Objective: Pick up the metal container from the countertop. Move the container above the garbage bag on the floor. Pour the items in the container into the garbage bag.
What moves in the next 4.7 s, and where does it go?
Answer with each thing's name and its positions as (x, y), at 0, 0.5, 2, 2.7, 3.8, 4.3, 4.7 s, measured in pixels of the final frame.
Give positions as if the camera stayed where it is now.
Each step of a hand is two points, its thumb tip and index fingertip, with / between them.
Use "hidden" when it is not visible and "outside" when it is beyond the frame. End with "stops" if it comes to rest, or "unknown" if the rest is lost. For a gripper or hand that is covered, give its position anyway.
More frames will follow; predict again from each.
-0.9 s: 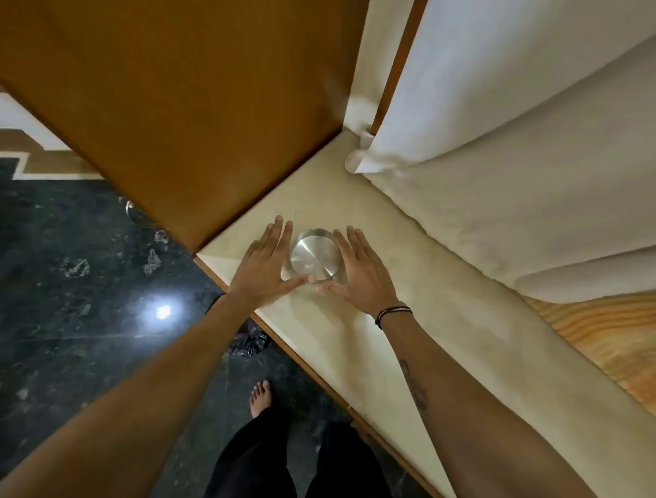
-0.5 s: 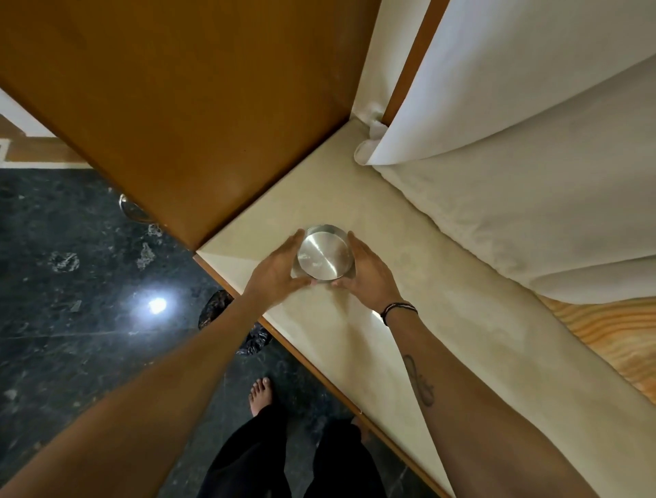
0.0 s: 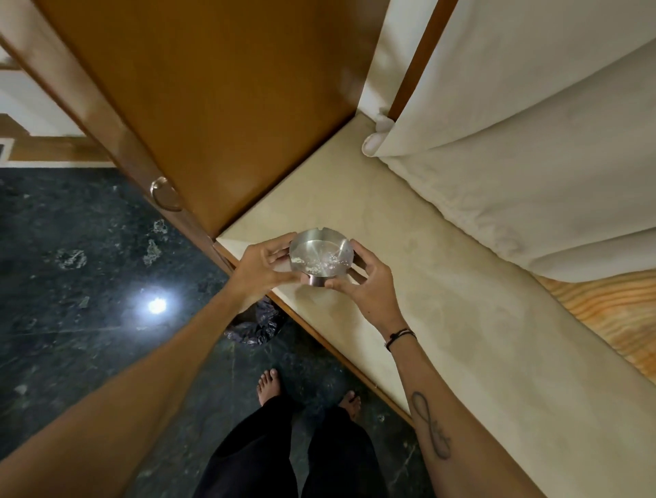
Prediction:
round steel ashtray: (321, 255) (255, 301) (243, 311) hidden (243, 315) stops
left hand: (304, 286)/(304, 239) (234, 332)/(223, 287) (232, 295)/(235, 293) unknown
right hand: (320, 288)/(344, 246) (263, 340)/(287, 282) (250, 301)/(254, 302) (230, 340)/(240, 311) (233, 338)/(237, 304) (236, 336)/(247, 300) (231, 340)/(244, 306)

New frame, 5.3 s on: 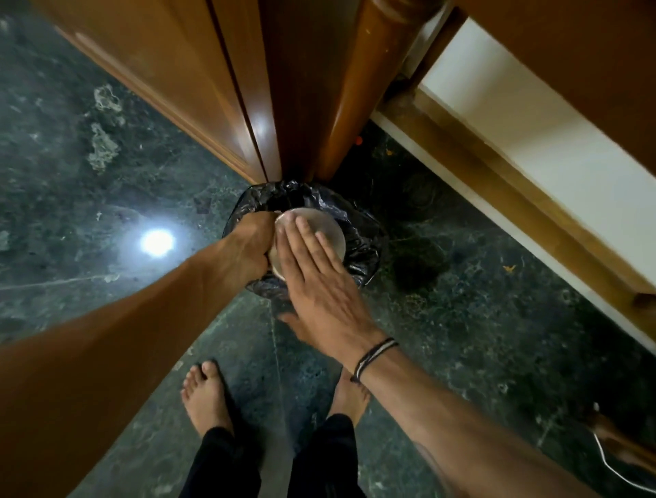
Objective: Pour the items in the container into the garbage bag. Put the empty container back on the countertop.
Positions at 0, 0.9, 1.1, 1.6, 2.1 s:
round steel ashtray: (308, 244) (282, 258) (276, 261) hidden hidden
right hand: (280, 295)/(290, 219) (287, 311)/(301, 229) (262, 334)/(303, 226) unknown

